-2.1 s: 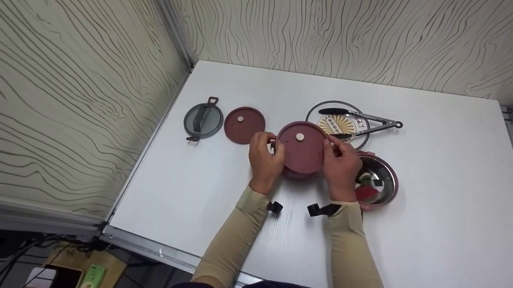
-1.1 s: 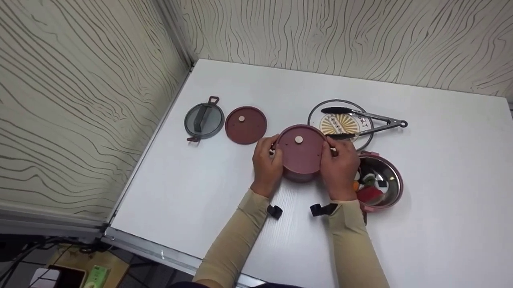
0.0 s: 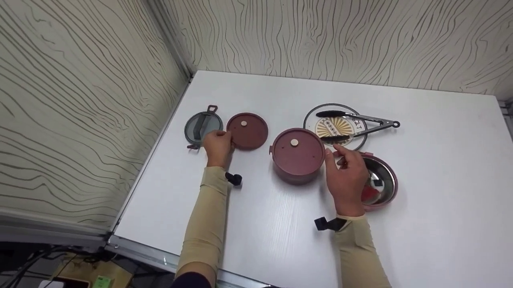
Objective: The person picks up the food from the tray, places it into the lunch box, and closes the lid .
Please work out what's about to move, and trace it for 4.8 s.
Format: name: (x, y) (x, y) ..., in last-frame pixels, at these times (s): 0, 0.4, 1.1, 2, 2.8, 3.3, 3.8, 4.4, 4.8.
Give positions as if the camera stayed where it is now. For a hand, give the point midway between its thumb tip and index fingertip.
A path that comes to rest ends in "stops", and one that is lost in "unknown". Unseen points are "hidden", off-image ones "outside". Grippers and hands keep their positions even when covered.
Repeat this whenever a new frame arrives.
maroon inner lid with white valve: (247, 131) (269, 113) (319, 134) (371, 179) (369, 180) (366, 180) (367, 179) (376, 173) (383, 170)
maroon steel-lined lunch box tier with clasps: (375, 182) (375, 182) (375, 182) (375, 182) (375, 182) (364, 183) (367, 183) (376, 178) (383, 175)
left hand: (236, 140) (254, 127) (304, 137) (360, 189) (361, 193) (366, 210) (364, 192) (354, 177) (362, 171)
right hand: (337, 155) (324, 146) (352, 143) (407, 193) (404, 192) (401, 196) (398, 170) (411, 183) (417, 184)

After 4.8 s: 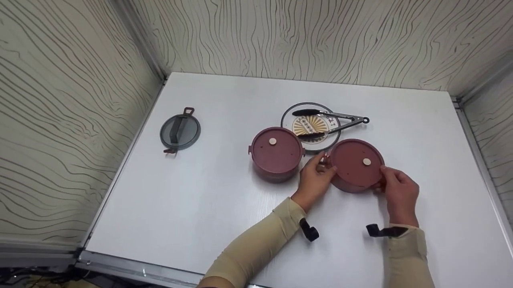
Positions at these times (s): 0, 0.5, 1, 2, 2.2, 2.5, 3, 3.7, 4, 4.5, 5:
maroon inner lid with white valve: (356, 163) (367, 155) (315, 125) (278, 138) stops
maroon steel-lined lunch box tier with clasps: (356, 168) (366, 162) (315, 135) (279, 147) stops
gray translucent lid with handle: (180, 132) (180, 132) (180, 132) (180, 132) (180, 132) (180, 132) (180, 132) (180, 132) (180, 132) (183, 130) (215, 105)
left hand: (337, 166) (347, 160) (296, 138) (258, 147) stops
right hand: (387, 175) (399, 165) (349, 131) (308, 141) (308, 141) (308, 145) (307, 149) (308, 144) (316, 140) (322, 145) (323, 146)

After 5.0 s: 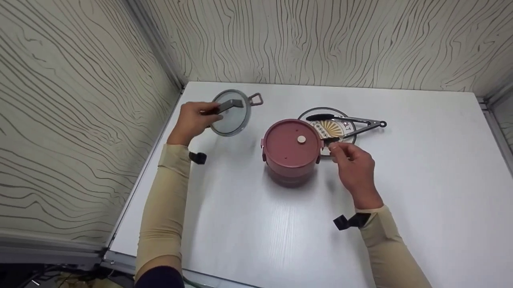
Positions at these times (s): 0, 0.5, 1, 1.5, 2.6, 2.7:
gray translucent lid with handle: (229, 112) (294, 139) (293, 142) (293, 140) stops
left hand: (230, 121) (296, 140) (295, 143) (294, 141) (267, 150) (266, 151)

